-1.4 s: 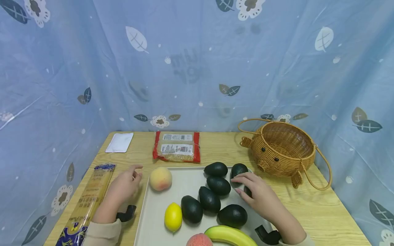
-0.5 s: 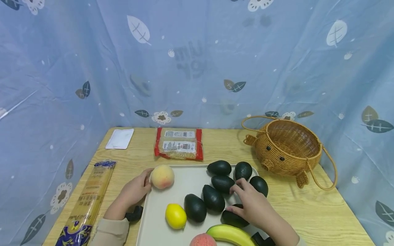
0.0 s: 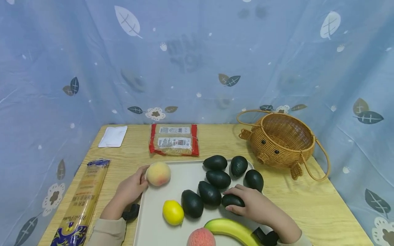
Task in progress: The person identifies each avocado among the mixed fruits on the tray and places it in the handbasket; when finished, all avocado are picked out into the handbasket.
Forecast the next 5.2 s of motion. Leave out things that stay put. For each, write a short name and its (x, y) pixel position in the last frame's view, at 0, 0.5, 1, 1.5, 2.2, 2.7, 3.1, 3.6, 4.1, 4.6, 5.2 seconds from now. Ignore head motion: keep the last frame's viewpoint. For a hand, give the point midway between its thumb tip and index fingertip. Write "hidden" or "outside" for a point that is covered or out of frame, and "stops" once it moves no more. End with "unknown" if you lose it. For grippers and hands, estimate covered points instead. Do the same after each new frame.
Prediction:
dark green avocado: (233, 202) (260, 164) (287, 131) (279, 140) (273, 145) stops
dark green avocado: (254, 181) (254, 181) (254, 181) (254, 181) (253, 184) (252, 185) (251, 184) (268, 151) (282, 133) (283, 132) (285, 138)
right hand: (226, 202) (255, 164) (284, 126) (285, 128) (248, 176) (248, 184) (247, 184) (265, 152) (281, 129) (282, 128) (250, 148)

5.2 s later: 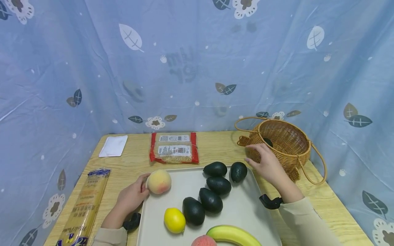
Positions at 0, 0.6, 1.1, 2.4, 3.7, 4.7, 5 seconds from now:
dark green avocado: (238, 172) (238, 172) (238, 173) (273, 133) (285, 148) stops
dark green avocado: (215, 169) (215, 169) (215, 169) (215, 169) (215, 169) (218, 169) (225, 165)
right hand: (249, 153) (235, 172) (235, 174) (272, 130) (232, 155) (218, 169) (224, 165)

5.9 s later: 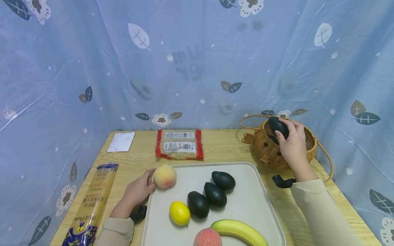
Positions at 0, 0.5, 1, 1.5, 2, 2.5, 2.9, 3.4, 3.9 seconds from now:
dark green avocado: (278, 128) (280, 134) (281, 142) (289, 143) (289, 143) (289, 143) (289, 143) (289, 143) hidden
dark green avocado: (223, 180) (223, 180) (223, 180) (223, 180) (222, 180) (225, 171) (243, 150) (272, 133) (285, 132)
right hand: (280, 125) (283, 130) (277, 133) (229, 170) (221, 184) (223, 175) (242, 152) (271, 132) (288, 130)

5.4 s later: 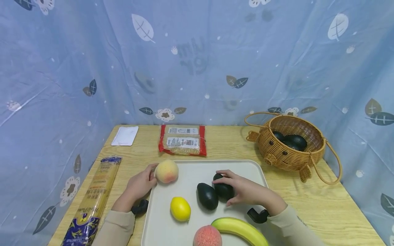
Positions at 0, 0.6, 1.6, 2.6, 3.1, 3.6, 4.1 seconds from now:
dark green avocado: (223, 187) (227, 180) (272, 129) (283, 133) (287, 130) stops
dark green avocado: (207, 196) (207, 196) (207, 196) (207, 196) (207, 196) (207, 196) (204, 207)
right hand: (220, 195) (224, 188) (269, 126) (279, 129) (218, 168) (200, 194) (199, 207)

